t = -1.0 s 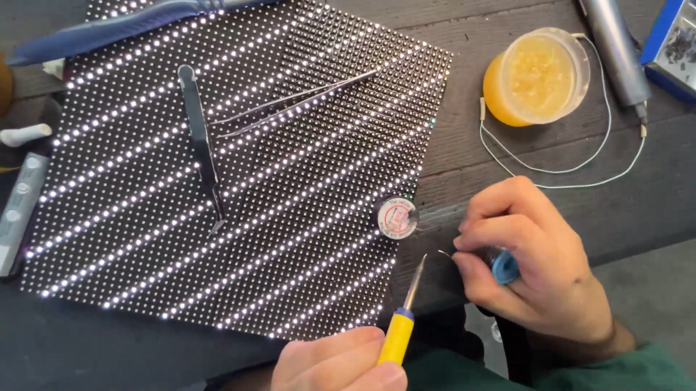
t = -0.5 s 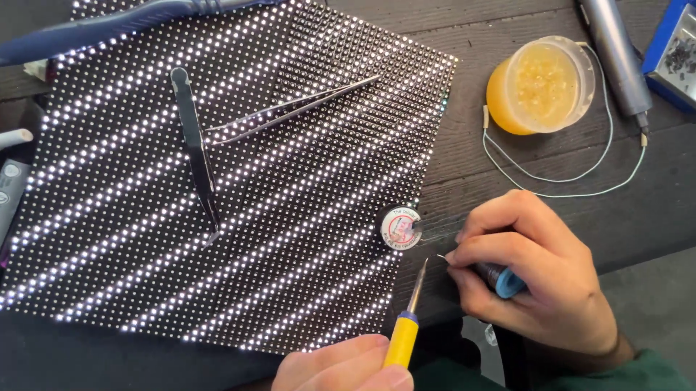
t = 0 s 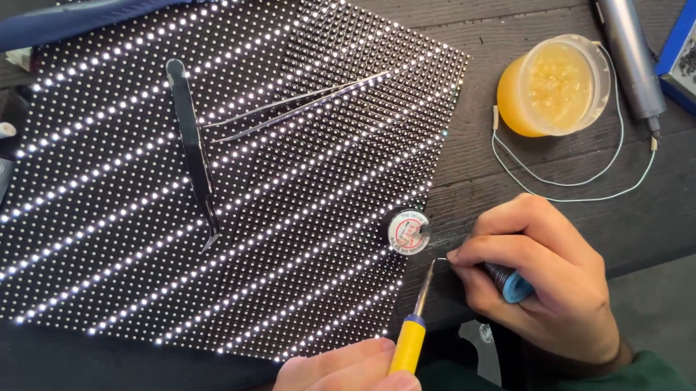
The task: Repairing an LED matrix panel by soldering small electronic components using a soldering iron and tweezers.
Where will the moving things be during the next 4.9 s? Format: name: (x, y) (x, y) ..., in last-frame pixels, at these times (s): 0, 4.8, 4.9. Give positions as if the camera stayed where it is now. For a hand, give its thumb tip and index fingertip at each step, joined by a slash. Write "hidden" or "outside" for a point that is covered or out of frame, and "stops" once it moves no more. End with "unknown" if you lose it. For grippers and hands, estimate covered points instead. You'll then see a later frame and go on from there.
blue spool of solder wire: (509, 282) (515, 254) (515, 244)
right hand: (456, 259)/(459, 254) (475, 243)/(501, 232) (480, 235)/(509, 221)

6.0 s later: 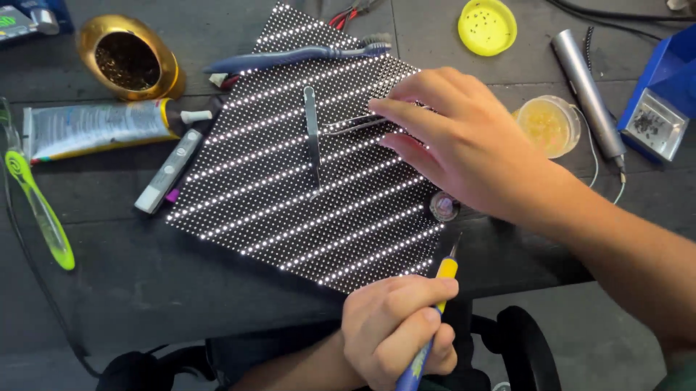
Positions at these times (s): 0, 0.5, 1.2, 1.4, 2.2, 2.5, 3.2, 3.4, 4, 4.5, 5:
yellow and blue soldering iron: (438, 295) (441, 288) (462, 255) (461, 256) (455, 267) (450, 280) (448, 281) (447, 281) (446, 277) (439, 299) (440, 293)
silver curved tweezers: (357, 123) (499, 142) (518, 248) (515, 252) (514, 256) (512, 258) (514, 258) (516, 259) (510, 257) stops
left hand: (447, 336)/(429, 316) (446, 330)/(428, 312) (445, 293)/(459, 273) (458, 297)/(463, 272) (451, 296)/(459, 281) (447, 295)/(458, 295) (438, 292)/(452, 294) (447, 291)/(455, 298) (442, 290)/(453, 288) (435, 315)/(434, 329) (433, 308)/(431, 324)
right hand: (380, 138)/(372, 107) (497, 150)/(536, 133) (509, 232)/(514, 222) (501, 234)/(509, 224) (496, 235)/(506, 228) (496, 236)/(502, 229) (500, 237)/(505, 229) (502, 235)/(508, 231) (491, 236)/(499, 226) (490, 236)/(496, 229) (487, 238)/(495, 231)

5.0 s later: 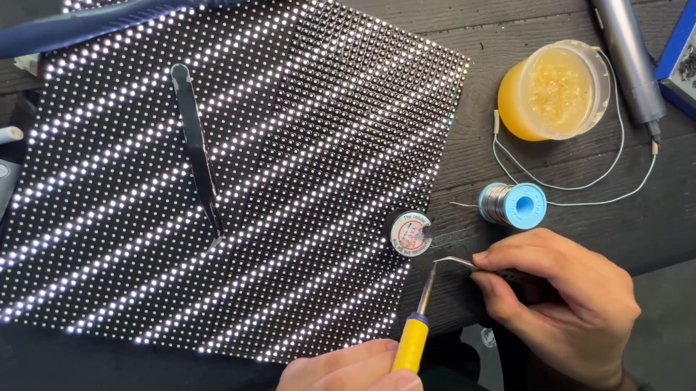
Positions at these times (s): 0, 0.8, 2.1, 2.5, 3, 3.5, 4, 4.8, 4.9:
left hand: (401, 370)/outside (398, 369)/(401, 390) (405, 354)/(403, 364) (393, 356)/outside (413, 364)/(405, 364) (386, 356)/outside (410, 360)/(405, 362) (402, 353)/(403, 366) (409, 359)/(404, 368)

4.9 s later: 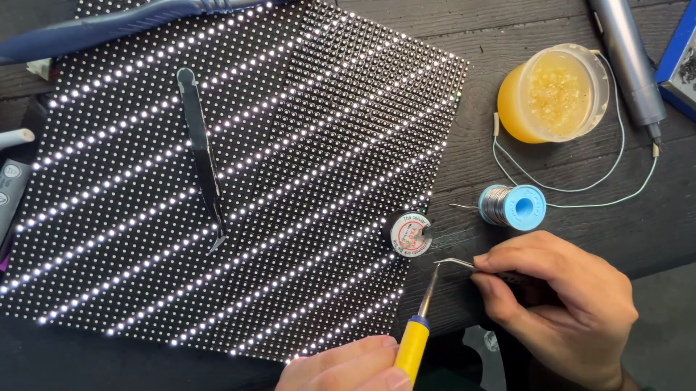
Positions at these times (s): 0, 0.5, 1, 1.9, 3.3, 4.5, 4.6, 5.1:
left hand: (408, 361)/(402, 370) (395, 357)/(401, 383) (397, 350)/(405, 379) (395, 347)/(406, 364) (405, 353)/(410, 372) (407, 355)/(411, 372) (394, 349)/(411, 373) (377, 352)/outside

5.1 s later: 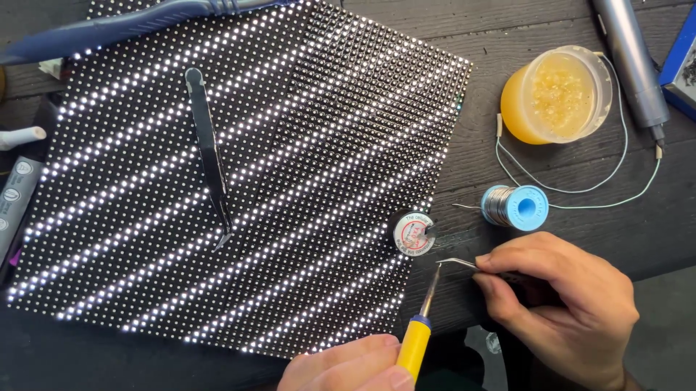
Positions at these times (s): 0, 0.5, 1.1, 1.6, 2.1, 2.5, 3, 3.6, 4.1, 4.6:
yellow and blue soldering iron: (414, 348) (414, 346) (411, 348) (407, 359) outside hidden hidden hidden outside outside
silver curved tweezers: (502, 275) (503, 273) (502, 273) (513, 273) (565, 339) outside (653, 386) outside hidden hidden
left hand: (379, 349)/outside (411, 357)/(411, 370) (380, 351)/outside outside/(396, 388) outside unknown
right hand: (476, 275)/(484, 267) (475, 273)/(485, 265) (477, 274)/(485, 266) (489, 276)/(495, 266) (544, 346)/(553, 329) outside outside/(642, 370) outside/(622, 380) outside outside

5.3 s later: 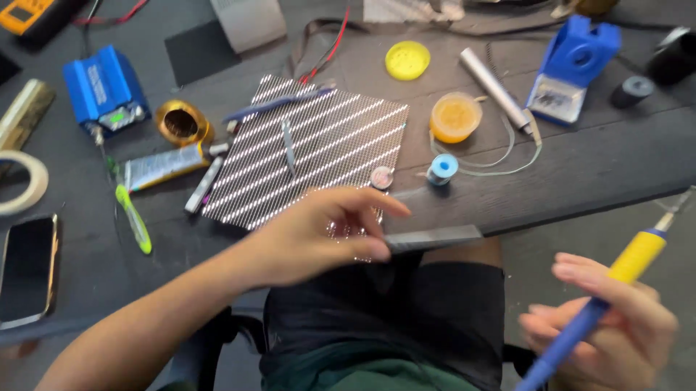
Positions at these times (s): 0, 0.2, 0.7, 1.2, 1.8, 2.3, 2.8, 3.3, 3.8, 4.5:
yellow and blue soldering iron: (614, 285) (661, 270) (514, 177) (461, 167) (446, 173) (448, 189) (443, 180) (446, 178) (468, 173) (488, 172)
silver curved tweezers: (419, 240) (378, 144) (356, 139) (361, 155) (356, 143) (356, 138) (358, 136) (360, 130) (380, 117) (381, 130)
small round reel with red and white label: (382, 177) (382, 177) (382, 177) (385, 168) (378, 158) (379, 154) (378, 153) (383, 150) stops
left hand: (388, 253)/(405, 220) (379, 175)/(388, 155) (387, 136)/(401, 133) (385, 152)/(385, 139) (378, 137)/(380, 125) (377, 131)/(379, 122) (380, 131)/(380, 120) (383, 133)/(379, 114) (400, 122)/(408, 118) (410, 137)/(401, 139)
right hand: (528, 309)/(567, 338) (615, 319)/(675, 305) (533, 227)/(516, 199) (465, 187)/(465, 199) (450, 181)/(444, 201) (431, 203)/(442, 210) (446, 193)/(443, 203) (449, 193)/(455, 214) (499, 195)/(469, 200) (520, 188)/(485, 196)

